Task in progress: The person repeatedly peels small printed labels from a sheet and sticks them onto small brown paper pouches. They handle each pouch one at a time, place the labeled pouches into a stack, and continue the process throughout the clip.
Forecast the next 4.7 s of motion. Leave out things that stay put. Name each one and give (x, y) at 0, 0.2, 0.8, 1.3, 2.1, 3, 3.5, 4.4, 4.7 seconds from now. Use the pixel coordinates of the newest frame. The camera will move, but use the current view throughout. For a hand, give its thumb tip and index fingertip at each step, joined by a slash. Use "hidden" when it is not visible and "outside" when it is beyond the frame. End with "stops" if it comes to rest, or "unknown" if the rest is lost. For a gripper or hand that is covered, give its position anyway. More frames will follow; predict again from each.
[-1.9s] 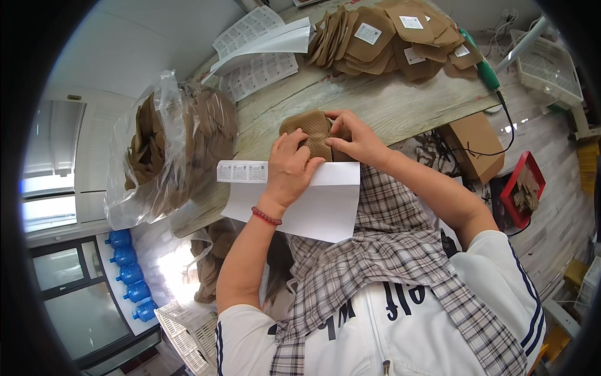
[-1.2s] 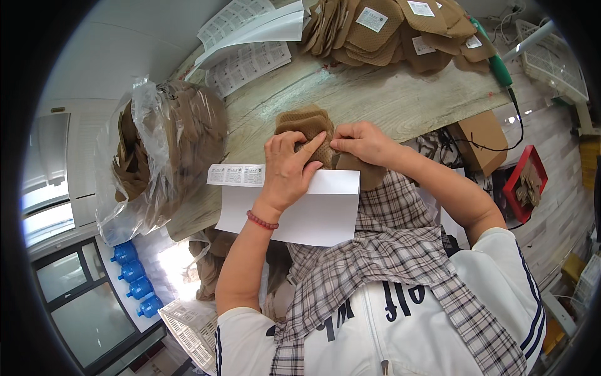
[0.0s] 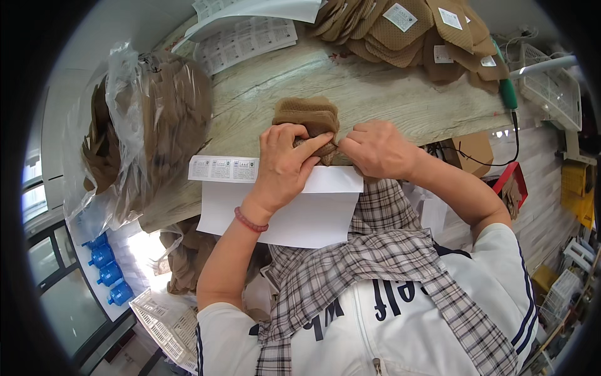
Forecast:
white label sheet: (280, 204) (277, 204) (279, 242) (323, 245) stops
bundle of brown pouches: (315, 139) (311, 137) (303, 141) (306, 169) (321, 202) (324, 228) (329, 217) (329, 236) (334, 231)
brown pouch with white label: (359, 165) (357, 163) (349, 168) hidden hidden (319, 255) (337, 245) hidden hidden
left hand: (314, 158)/(328, 135) (316, 160)/(324, 128) (277, 198)/(272, 193) (311, 187)/(248, 165) (325, 207)/(301, 207) (317, 220)/(307, 211) (325, 241)/(307, 190) (309, 245)/(312, 244) (316, 239)/(324, 238)
right hand: (346, 152)/(354, 147) (337, 141)/(344, 140) (338, 135)/(344, 132) (349, 157)/(351, 155) (343, 216)/(349, 211) (333, 252)/(334, 201) (337, 227)/(341, 196) (349, 229)/(349, 223) (348, 229)/(353, 226)

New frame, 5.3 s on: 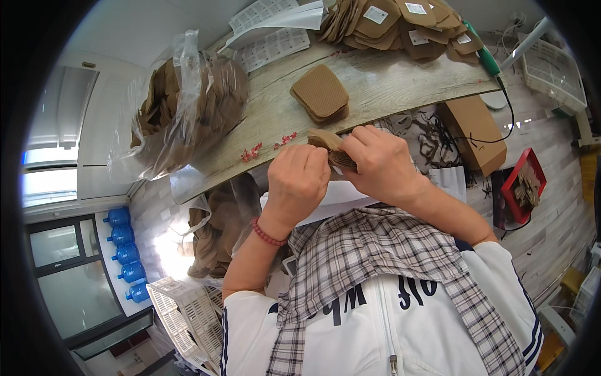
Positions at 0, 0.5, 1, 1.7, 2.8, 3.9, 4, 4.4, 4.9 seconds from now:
bundle of brown pouches: (334, 150) (340, 145) (340, 143) (349, 123) (342, 143) (329, 149) (329, 147) (327, 161) (328, 165)
brown pouch with white label: hidden (346, 167) (350, 160) (354, 149) (346, 163) (343, 174) (343, 174) (341, 182) (345, 189)
left hand: (323, 159)/(323, 151) (274, 143)/(276, 139) (326, 151)/(321, 150) (275, 137)/(278, 141) (251, 187)/(249, 185) (333, 165)/(321, 142) (334, 167)/(321, 142) (334, 175)/(319, 146) (335, 176)/(317, 147)
right hand: (348, 164)/(352, 152) (358, 156)/(360, 141) (355, 160)/(361, 150) (360, 132)/(371, 119) (355, 151)/(352, 130) (347, 155)/(345, 137) (345, 154)/(347, 138) (348, 158)/(345, 141) (348, 162)/(343, 153)

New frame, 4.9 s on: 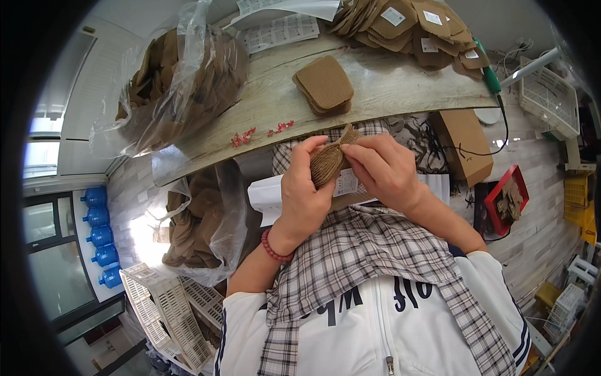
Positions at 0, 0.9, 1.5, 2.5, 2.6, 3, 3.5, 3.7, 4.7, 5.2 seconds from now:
bundle of brown pouches: (331, 158) (342, 169) (343, 169) (345, 174) (345, 169) (343, 174) (347, 180) (347, 178) (348, 179) (344, 188)
brown pouch with white label: (347, 184) (356, 197) (355, 198) (352, 202) (351, 198) (355, 201) (360, 205) (359, 206) stops
left hand: (335, 170)/(322, 137) (339, 179)/(335, 155) (339, 175)/(335, 155) (331, 172)/(325, 171) (334, 173)/(327, 171) (344, 182)/(339, 172) (357, 188)/(341, 164) (352, 186)/(339, 166) (346, 191)/(342, 178) (344, 190)/(338, 184)
right hand: (352, 157)/(350, 146) (362, 155)/(364, 150) (362, 163)/(363, 159) (367, 170)/(370, 163) (362, 172)/(369, 159) (355, 172)/(358, 164) (365, 174)/(373, 169) (363, 178)/(370, 174) (360, 193)/(362, 188) (363, 186)/(359, 177)

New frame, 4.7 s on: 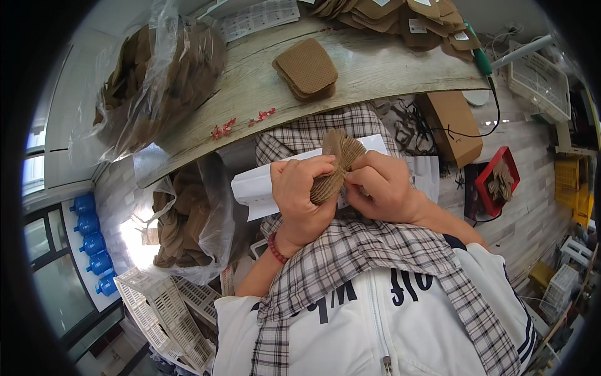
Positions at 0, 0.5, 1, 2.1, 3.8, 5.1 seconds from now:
bundle of brown pouches: (336, 167) (332, 177) (338, 176) (349, 171) (352, 186) (336, 137)
brown pouch with white label: (346, 196) (345, 196) (349, 203) (359, 205) (363, 208) (331, 161)
left hand: (334, 180)/(329, 168) (332, 179)/(326, 174) (334, 188)/(336, 183) (348, 191)/(352, 179) (354, 192)/(347, 184) (330, 137)/(323, 121)
right hand: (349, 182)/(351, 177) (352, 174)/(348, 166) (352, 178)/(349, 171) (365, 179)/(362, 172) (360, 176)/(367, 177) (381, 121)/(380, 89)

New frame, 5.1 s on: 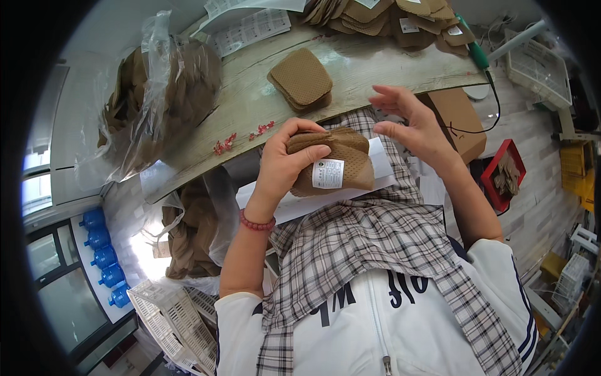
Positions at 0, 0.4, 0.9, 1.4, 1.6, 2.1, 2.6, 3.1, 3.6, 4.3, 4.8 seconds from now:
white label sheet: (315, 202) (315, 202) (315, 202) (315, 202) (315, 202) (315, 202) (315, 202) (318, 178) (320, 185) (331, 170) (333, 172)
bundle of brown pouches: (332, 150) (311, 126) (307, 94) (301, 81) stops
brown pouch with white label: (330, 173) (313, 142) (315, 103) (308, 83) (307, 81) (308, 80) outside outside stops
left hand: (326, 149)/(319, 134) (322, 111)/(302, 86) (301, 92)/(275, 73) (297, 74)/(275, 57) (296, 74)/(272, 57) (287, 72)/(284, 68) (292, 83)/(286, 73) (281, 172)/(282, 158) (292, 191)/(292, 168) (313, 145)/(313, 143) (317, 141)/(316, 140)
right hand: (377, 129)/(375, 96) (310, 148)/(315, 115) (309, 98)/(319, 86) (313, 67)/(311, 54) (313, 69)/(312, 54) (318, 56)/(323, 50) outside (337, 149)/(331, 131) (348, 178)/(336, 159) (348, 136)/(342, 126) (344, 134)/(339, 129)

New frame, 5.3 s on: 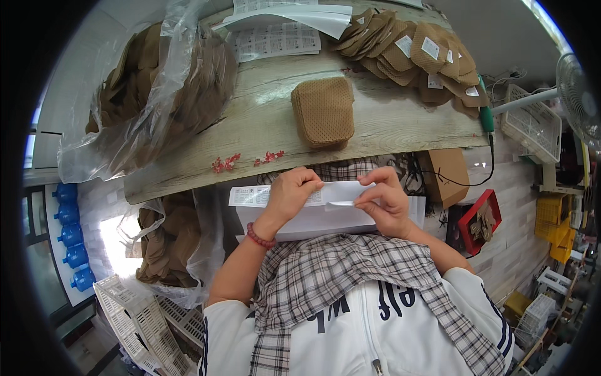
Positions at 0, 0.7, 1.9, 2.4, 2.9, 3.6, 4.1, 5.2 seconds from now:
white label sheet: (319, 209) (310, 188) (312, 186) (312, 186) (314, 181) (316, 192) (316, 200) (316, 200)
small white printed label: (342, 203) (334, 104) (335, 112) (332, 114) (328, 113) (329, 115) (331, 117) (332, 112)
left hand: (318, 184)/(315, 186) (326, 160)/(320, 161) (326, 161)/(321, 162) (328, 160)/(322, 160) (327, 157)/(321, 158) (326, 157)/(323, 150) (333, 136)/(323, 98) (318, 134)/(314, 123)
right hand: (360, 199)/(362, 195) (342, 95)/(343, 96) (343, 102)/(345, 102) (339, 104)/(343, 97) (360, 88)/(352, 89) (340, 108)/(342, 101) (341, 108)/(343, 105) (341, 100)/(344, 99)

